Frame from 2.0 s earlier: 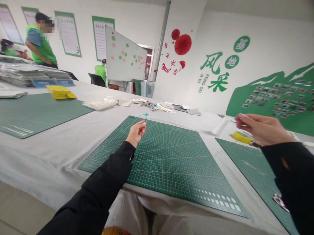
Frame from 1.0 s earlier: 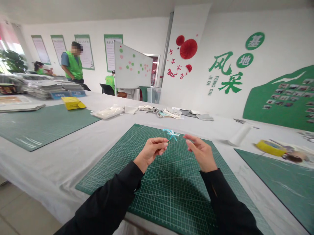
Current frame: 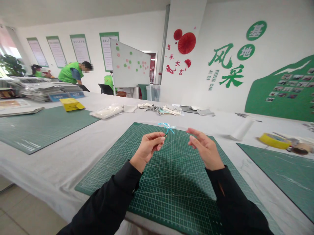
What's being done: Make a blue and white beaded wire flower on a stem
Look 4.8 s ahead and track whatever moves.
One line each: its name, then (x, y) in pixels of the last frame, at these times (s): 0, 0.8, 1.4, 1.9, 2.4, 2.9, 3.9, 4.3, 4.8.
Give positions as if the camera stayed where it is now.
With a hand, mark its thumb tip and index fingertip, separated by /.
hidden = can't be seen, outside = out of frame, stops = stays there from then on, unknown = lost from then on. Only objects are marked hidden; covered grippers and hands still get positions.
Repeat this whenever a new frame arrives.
blue and white beaded wire flower on a green stem: (168, 129) (153, 121) (173, 134) (171, 131) (169, 130) (166, 130) (181, 155) (185, 165) (190, 173)
left hand: (166, 139)/(165, 136) (155, 131)/(154, 130) (172, 143)/(170, 142) (170, 141)/(169, 139) (169, 140)/(166, 140) (168, 140)/(167, 140) (170, 158)/(174, 160) (172, 167)/(176, 168) (177, 174)/(179, 175)
right hand: (189, 139)/(187, 130) (196, 144)/(195, 142) (174, 146)/(171, 145) (178, 146)/(174, 145) (179, 146)/(177, 145) (179, 148)/(176, 147) (184, 146)/(180, 143) (183, 143)/(183, 144) (177, 145)/(178, 146)

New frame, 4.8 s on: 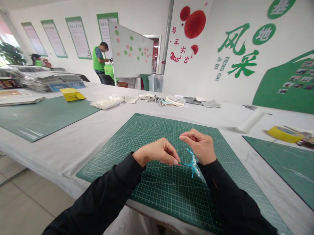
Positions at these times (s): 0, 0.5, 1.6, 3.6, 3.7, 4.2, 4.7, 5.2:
blue and white beaded wire flower on a green stem: (192, 164) (191, 150) (193, 90) (203, 105) (206, 109) (212, 130) (204, 131) (210, 134)
left hand: (178, 165)/(180, 167) (180, 155)/(180, 154) (187, 101)/(185, 102) (193, 112)/(194, 113) (194, 115)/(195, 117) (194, 129)/(198, 134) (186, 132)/(194, 134) (192, 134)/(196, 135)

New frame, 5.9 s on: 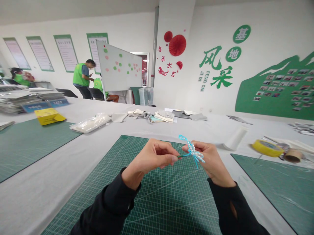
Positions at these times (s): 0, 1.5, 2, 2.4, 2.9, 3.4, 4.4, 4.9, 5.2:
blue and white beaded wire flower on a green stem: (192, 152) (186, 139) (172, 127) (170, 128) (179, 141) (187, 175) (198, 191) (197, 176) (189, 149)
left hand: (179, 160)/(179, 160) (179, 150)/(177, 151) (170, 138)/(167, 138) (167, 138)/(166, 137) (169, 148)/(173, 149) (169, 171)/(175, 176) (179, 189)/(182, 189) (179, 178)/(179, 178) (176, 157)/(176, 156)
right hand: (181, 150)/(185, 151) (184, 143)/(184, 143) (186, 143)/(188, 145) (188, 150)/(188, 153) (192, 157)/(191, 161) (188, 158)/(188, 162) (178, 150)/(178, 153) (183, 146)/(184, 149) (189, 144)/(190, 144)

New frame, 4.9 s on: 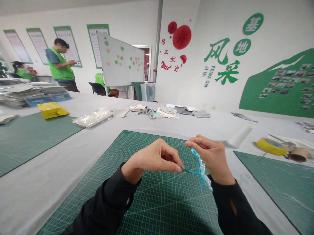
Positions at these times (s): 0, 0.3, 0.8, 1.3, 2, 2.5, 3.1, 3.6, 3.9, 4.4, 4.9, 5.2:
blue and white beaded wire flower on a green stem: (201, 172) (193, 145) (176, 122) (173, 122) (183, 146) (191, 184) (199, 187) (199, 186) (199, 175) (182, 128) (176, 124) (178, 128)
left hand: (182, 174)/(182, 174) (179, 153)/(179, 152) (171, 134)/(169, 134) (169, 134)/(168, 132) (168, 150)/(174, 154) (173, 176)/(177, 181) (179, 183)/(179, 183) (178, 182)/(181, 183) (179, 174)/(180, 175) (174, 140)/(173, 138) (170, 136)/(170, 134) (170, 138)/(171, 138)
right hand: (186, 142)/(187, 145) (193, 141)/(193, 140) (195, 140)/(196, 140) (194, 146)/(193, 149) (189, 155)/(189, 158) (186, 151)/(186, 153) (180, 148)/(180, 151) (181, 147)/(181, 150) (186, 144)/(185, 147) (194, 142)/(195, 142) (191, 147)/(191, 149) (188, 151)/(188, 154)

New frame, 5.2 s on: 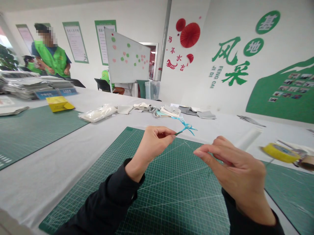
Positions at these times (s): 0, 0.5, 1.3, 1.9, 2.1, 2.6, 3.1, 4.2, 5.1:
blue and white beaded wire flower on a green stem: (186, 127) (190, 143) (206, 177) (208, 176) (209, 178) (212, 181) (201, 145) (186, 129) (192, 176)
left hand: (177, 136)/(178, 137) (174, 147)/(180, 153) (183, 173)/(187, 174) (186, 173)/(187, 175) (186, 175)/(188, 176) (188, 180)/(190, 180) (185, 151)/(185, 151) (174, 137)/(178, 138) (173, 168)/(180, 174)
right hand: (197, 150)/(196, 154) (196, 155)/(198, 163) (197, 147)/(197, 152) (193, 147)/(191, 149) (192, 144)/(192, 148) (188, 145)/(189, 147) (198, 141)/(198, 142) (192, 150)/(192, 153) (194, 154)/(196, 158)

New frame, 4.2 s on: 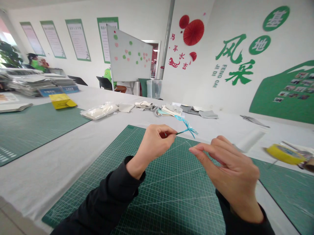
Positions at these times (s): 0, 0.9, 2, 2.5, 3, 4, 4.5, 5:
blue and white beaded wire flower on a green stem: (188, 128) (193, 175) (184, 154) (162, 141) (164, 138) (169, 125) (126, 100) (116, 95)
left hand: (175, 136)/(179, 137) (174, 166)/(181, 173) (170, 152)/(173, 150) (150, 146)/(153, 143) (154, 143)/(155, 141) (158, 132)/(159, 131) (128, 110)/(129, 108) (119, 107)/(120, 105)
right hand: (194, 149)/(194, 152) (196, 153)/(198, 156) (216, 142)/(216, 145) (289, 184)/(283, 181) unknown

